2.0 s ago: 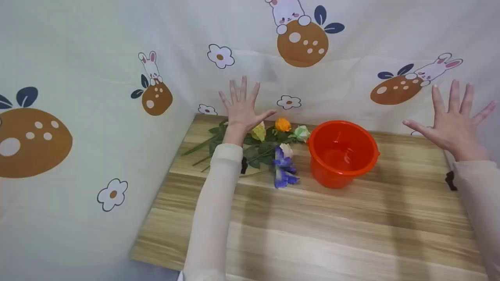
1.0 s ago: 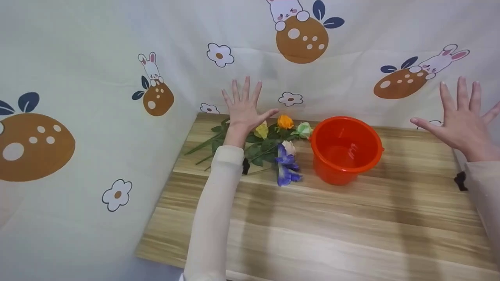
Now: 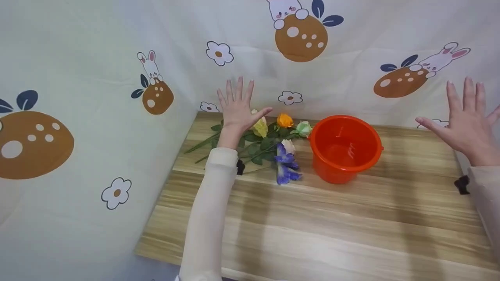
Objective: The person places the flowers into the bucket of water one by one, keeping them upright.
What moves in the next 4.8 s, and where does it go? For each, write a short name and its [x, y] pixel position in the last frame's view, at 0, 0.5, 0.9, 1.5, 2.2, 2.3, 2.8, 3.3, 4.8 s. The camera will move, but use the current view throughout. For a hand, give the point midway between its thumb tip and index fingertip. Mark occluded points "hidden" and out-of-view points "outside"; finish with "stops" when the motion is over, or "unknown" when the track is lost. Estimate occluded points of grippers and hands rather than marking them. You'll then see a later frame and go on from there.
left hand: [259, 97] [257, 98] [254, 100] [251, 105] [251, 119] [251, 121] [253, 134] [254, 146] [257, 167]
right hand: [431, 102] [436, 104] [436, 108] [432, 118] [414, 134] [411, 135] [394, 143] [380, 148] [370, 155]

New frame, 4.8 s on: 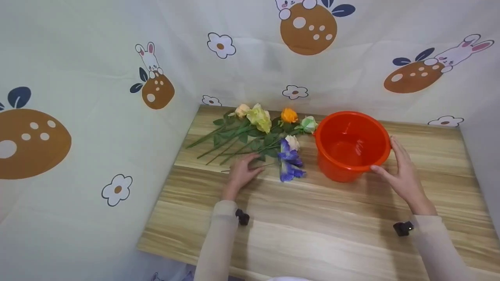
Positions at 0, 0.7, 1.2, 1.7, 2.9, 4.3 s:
blue iris flower: [288, 161] [288, 161] [288, 161] [289, 161] [290, 156] [288, 131]
left hand: [259, 164] [262, 167] [263, 168] [265, 169] [264, 165] [266, 148]

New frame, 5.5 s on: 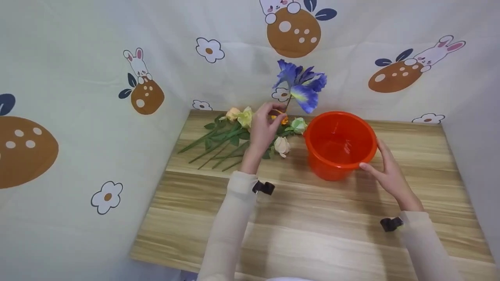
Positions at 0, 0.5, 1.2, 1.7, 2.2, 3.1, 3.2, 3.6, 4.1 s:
blue iris flower: [297, 86] [318, 73] [371, 64] [387, 68] [373, 92] [365, 104] [365, 107] [367, 113] [367, 113]
left hand: [283, 112] [302, 101] [342, 95] [358, 99] [351, 118] [346, 130] [346, 130] [342, 125] [325, 121]

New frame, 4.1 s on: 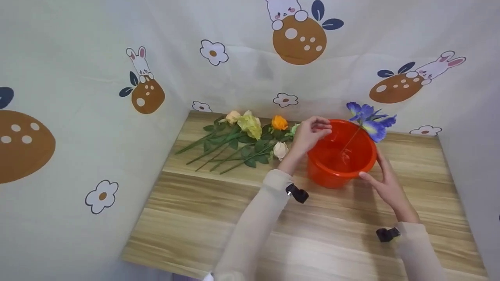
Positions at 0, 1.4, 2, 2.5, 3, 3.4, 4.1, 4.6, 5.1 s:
pale green rose: [295, 130] [295, 130] [295, 130] [295, 130] [296, 129] [300, 120] [300, 112] [305, 102] [313, 89]
left hand: [326, 129] [260, 145] [258, 154] [260, 154] [258, 154] [259, 149] [259, 145] [263, 141] [270, 134]

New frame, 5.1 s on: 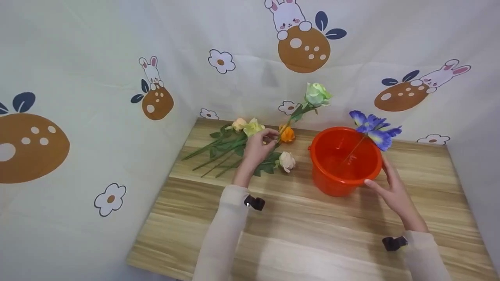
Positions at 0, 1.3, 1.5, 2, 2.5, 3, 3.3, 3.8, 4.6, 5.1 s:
pale green rose: [316, 96] [387, 48] [396, 42] [394, 41] [383, 76] [376, 94] [374, 96] [373, 96] [386, 100] [386, 100]
left hand: [275, 140] [326, 112] [334, 110] [342, 112] [339, 132] [337, 143] [337, 147] stops

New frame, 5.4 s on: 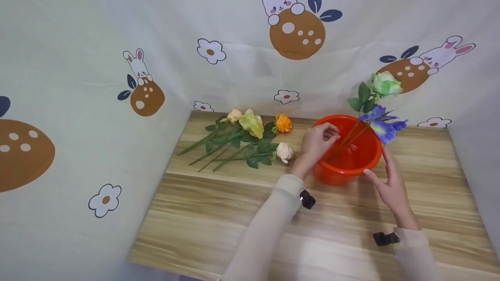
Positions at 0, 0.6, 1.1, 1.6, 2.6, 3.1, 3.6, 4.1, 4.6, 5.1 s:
pale pink rose: [284, 152] [284, 152] [284, 152] [284, 152] [284, 152] [284, 152] [284, 152] [284, 150] [282, 138] [283, 131]
left hand: [336, 136] [335, 135] [325, 132] [302, 137] [258, 150] [250, 155] [239, 159] stops
right hand: [371, 160] [360, 161] [359, 162] unknown

